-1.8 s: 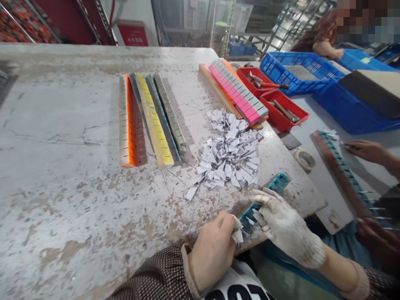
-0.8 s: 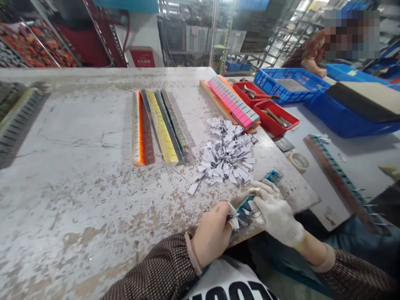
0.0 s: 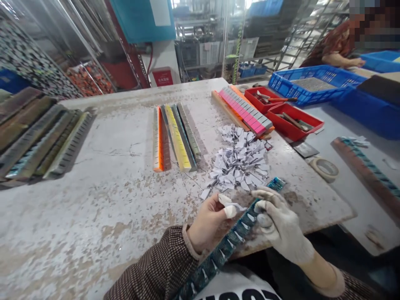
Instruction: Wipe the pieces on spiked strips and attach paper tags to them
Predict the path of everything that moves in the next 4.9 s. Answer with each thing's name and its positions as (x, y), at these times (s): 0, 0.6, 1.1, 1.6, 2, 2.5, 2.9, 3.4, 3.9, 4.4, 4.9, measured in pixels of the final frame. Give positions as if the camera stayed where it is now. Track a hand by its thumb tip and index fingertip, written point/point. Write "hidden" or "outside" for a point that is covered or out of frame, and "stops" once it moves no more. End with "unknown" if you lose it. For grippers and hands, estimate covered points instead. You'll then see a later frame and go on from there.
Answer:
teal spiked strip: (230, 242) (229, 248) (246, 220) (242, 227) (244, 225) (247, 222) (247, 223) (247, 224) (247, 221) (245, 223) (244, 227)
white paper tag: (235, 206) (250, 226) (260, 232) (267, 212) (256, 211) (258, 211) (257, 211) (258, 211) (255, 210) (254, 210) (258, 212)
left hand: (243, 212)/(232, 210) (249, 227)/(231, 239) (258, 229)/(234, 241) (255, 243)/(245, 219) (250, 247)/(241, 225) (251, 246)/(242, 225) (252, 248)/(244, 226) (249, 248)/(243, 228) (247, 248)/(243, 227) (247, 247)/(241, 228) (250, 247)/(242, 225)
right hand: (255, 215)/(252, 212) (256, 224)/(253, 230) (270, 230)/(261, 223) (270, 213)/(268, 215) (259, 207)/(253, 202) (262, 205)/(254, 202) (259, 207)/(253, 206) (259, 205)/(255, 208) (255, 205)/(253, 206) (254, 204)/(249, 204) (259, 208)/(257, 207)

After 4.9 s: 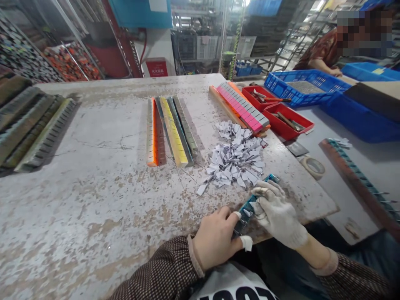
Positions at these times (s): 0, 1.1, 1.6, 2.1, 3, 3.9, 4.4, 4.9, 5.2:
teal spiked strip: (241, 222) (232, 236) (235, 242) (242, 226) (233, 236) (235, 234) (240, 236) (243, 223) (251, 211)
white paper tag: hidden hidden (250, 200) (279, 258) (266, 203) hidden hidden hidden hidden
white paper tag: hidden hidden hidden hidden hidden (221, 170) (250, 198) (282, 252) (269, 230)
left hand: (247, 242)/(239, 220) (227, 175)/(230, 174) (257, 206)/(243, 200) (294, 281)/(255, 275) (226, 184)/(225, 182) (224, 176)/(224, 177) (259, 210)/(245, 204) (293, 266)/(254, 262) (273, 233)/(249, 242)
right hand: (256, 203)/(254, 202) (273, 203)/(273, 204) (258, 201)/(254, 204) (276, 242)/(268, 227) (267, 200)/(263, 199) (267, 193)/(267, 190) (259, 194)/(252, 194) (291, 224)/(275, 221) (274, 223)/(263, 223)

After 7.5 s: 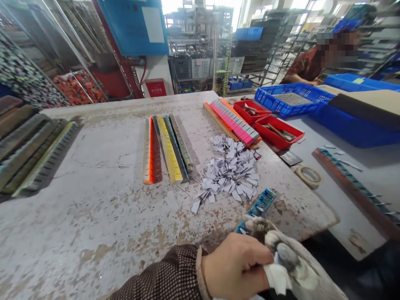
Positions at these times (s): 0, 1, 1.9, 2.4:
teal spiked strip: (241, 230) (248, 226) (227, 246) (223, 249)
white paper tag: (276, 259) (266, 203) hidden hidden
left hand: (290, 280)/(257, 276) (248, 249)/(244, 234) (246, 189)/(250, 191) (277, 228)/(255, 217)
right hand: (273, 243)/(262, 235) (270, 203)/(263, 201) (283, 203)/(283, 201) (278, 209)/(265, 203)

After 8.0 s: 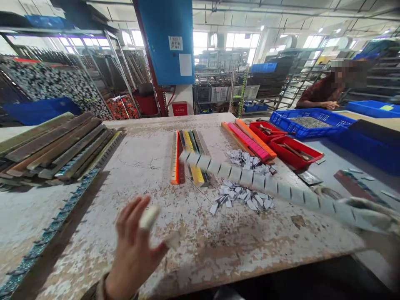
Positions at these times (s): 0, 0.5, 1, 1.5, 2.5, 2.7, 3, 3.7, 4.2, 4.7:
light grey spiked strip: hidden (255, 237) (258, 222) (253, 228) (253, 228) (253, 228) (251, 235) (248, 231) (254, 228) (258, 223)
white paper tag: hidden hidden (213, 208) (229, 209) (227, 251) (224, 267) (222, 270) (222, 265) hidden hidden
left hand: (167, 231)/(154, 207) (195, 269)/(203, 254) (221, 261)/(221, 250) (220, 215)/(223, 209) (225, 253)/(222, 251) (218, 274)/(216, 271) (211, 294)/(208, 280) (219, 293)/(215, 277) (225, 212)/(227, 210) (235, 245)/(233, 247)

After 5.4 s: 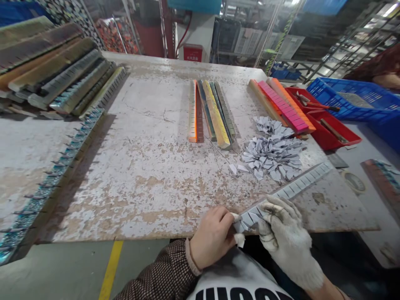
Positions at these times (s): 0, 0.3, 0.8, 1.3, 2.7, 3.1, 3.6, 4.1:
light grey spiked strip: (284, 194) (283, 195) (283, 192) (282, 194) (298, 188) (292, 189) stops
white paper tag: (261, 218) (254, 220) (254, 217) (248, 218) hidden hidden hidden hidden
white paper tag: hidden hidden hidden hidden (265, 202) (271, 214) (263, 211) (259, 210)
left hand: (238, 233)/(232, 227) (235, 232)/(233, 227) (239, 234)/(233, 227) (238, 235)/(233, 228) (247, 201)/(254, 202) (253, 230)/(246, 217) (238, 229)/(239, 224) (235, 231)/(238, 224)
right hand: (260, 219)/(260, 217) (260, 220)/(257, 218) (256, 217)/(254, 213) (254, 215)/(248, 213) (273, 203)/(269, 200) (269, 210)/(270, 209) (266, 208)/(261, 206) (263, 208)/(256, 206)

